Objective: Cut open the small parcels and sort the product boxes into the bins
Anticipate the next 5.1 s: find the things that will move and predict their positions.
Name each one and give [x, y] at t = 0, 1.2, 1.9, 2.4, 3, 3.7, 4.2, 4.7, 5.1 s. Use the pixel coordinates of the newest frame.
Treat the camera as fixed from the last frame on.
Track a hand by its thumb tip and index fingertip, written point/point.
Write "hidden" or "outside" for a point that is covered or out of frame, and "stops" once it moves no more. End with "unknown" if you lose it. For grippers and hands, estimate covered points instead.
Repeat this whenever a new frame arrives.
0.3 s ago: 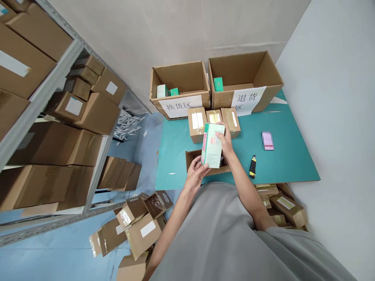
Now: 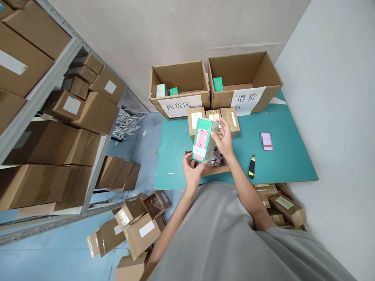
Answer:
green product box with pink picture: [204, 140] [208, 141] [213, 146] [207, 143] [209, 142] [206, 147] [193, 166] [212, 139] [203, 147]
left hand: [208, 160]/[194, 155] [207, 160]/[195, 154] [208, 164]/[203, 157] [209, 163]/[195, 154] [197, 156]/[196, 154] [199, 153]/[202, 153] unknown
right hand: [210, 131]/[215, 118] [211, 132]/[216, 120] [215, 134]/[217, 125] [212, 131]/[216, 126] [222, 126]/[220, 124] [204, 145]/[205, 138] [187, 192]/[180, 197] unknown

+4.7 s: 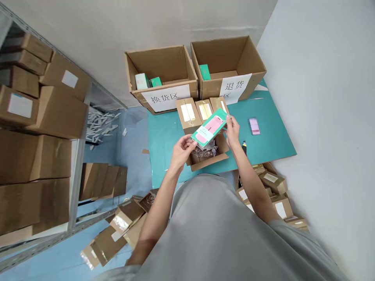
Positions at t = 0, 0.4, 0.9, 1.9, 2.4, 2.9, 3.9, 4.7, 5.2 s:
green product box with pink picture: [210, 129] [202, 138] [200, 146] [203, 125] [224, 101] [222, 48] [213, 75] stops
open cardboard box with plastic padding: [207, 152] [207, 152] [207, 152] [207, 152] [207, 152] [207, 152] [207, 152] [207, 152] [195, 161]
left hand: [196, 142]/[192, 137] [199, 128]/[201, 124] [199, 136]/[205, 130] [199, 143]/[189, 128] [224, 114]/[215, 105] [227, 76]/[222, 62] [218, 75]/[216, 79] [179, 159]/[184, 162] [169, 170]/[176, 166]

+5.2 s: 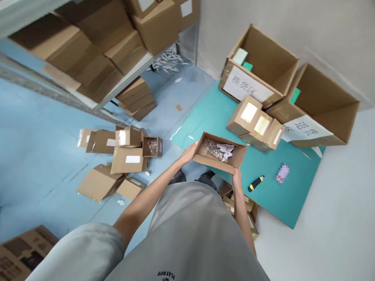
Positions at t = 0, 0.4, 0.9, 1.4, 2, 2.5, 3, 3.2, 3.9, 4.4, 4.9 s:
open cardboard box with plastic padding: [220, 153] [150, 149] [129, 211] [129, 211] [129, 211] [129, 211] [129, 211] [129, 211] [129, 211] [129, 211] hidden
small taped cardboard parcel: [274, 135] [274, 135] [274, 135] [274, 135] [273, 135] [272, 136] [242, 146] [227, 151] [180, 161] [218, 151] [226, 153]
left hand: [199, 141]/[201, 142] [100, 161]/[116, 157] [86, 183]/[92, 180] [187, 150]/[189, 150] [245, 153]/[240, 151] [245, 150]/[241, 150] [229, 146]/[227, 145] [218, 144]/[215, 137] [174, 173]/[163, 169] [203, 156]/[204, 147] unknown

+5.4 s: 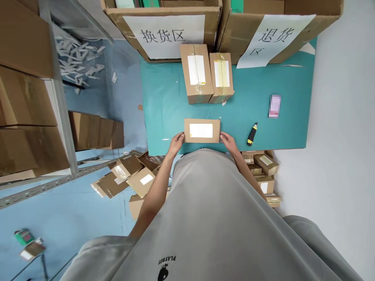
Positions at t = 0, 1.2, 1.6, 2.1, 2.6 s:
left hand: [184, 136]/[186, 133] [183, 134]/[183, 130] [188, 140]/[188, 135] [186, 135]/[187, 135] [188, 143]/[188, 140]
right hand: [218, 135]/[217, 132] [220, 131]/[220, 129] [215, 138]/[215, 136] [219, 135]/[217, 135] [218, 142]/[217, 143]

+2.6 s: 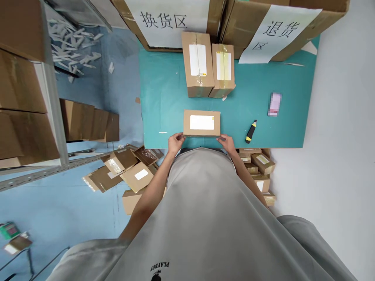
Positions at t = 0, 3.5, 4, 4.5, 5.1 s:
small taped cardboard parcel: [202, 123] [169, 122] [196, 122] [198, 118] [200, 124]
right hand: [216, 137]/[216, 139] [163, 149]/[158, 132] [208, 128]/[210, 125] [217, 120]/[214, 120] [213, 126]/[214, 121]

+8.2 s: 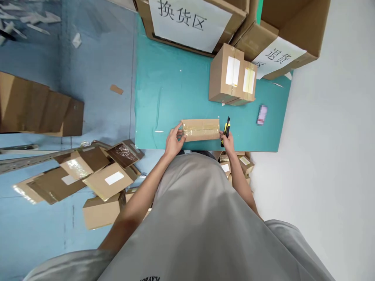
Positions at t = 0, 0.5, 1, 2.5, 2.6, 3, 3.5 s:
small taped cardboard parcel: [201, 130] [200, 129] [199, 129] [192, 131] [188, 131] [195, 127] [210, 128]
black and yellow utility knife: [226, 131] [199, 131] [191, 129] [242, 126] [238, 127] [233, 129] [234, 126]
left hand: [186, 135]/[182, 123] [187, 135]/[187, 126] [188, 135]/[188, 126] [178, 133]/[175, 125] [172, 133]/[169, 125] [177, 129]/[173, 123] [193, 124]/[192, 119]
right hand: [221, 133]/[222, 132] [202, 132]/[205, 131] [196, 131]/[200, 129] [226, 130]/[228, 131] [221, 130]/[222, 132] [213, 129]/[213, 132] [224, 126]/[226, 127]

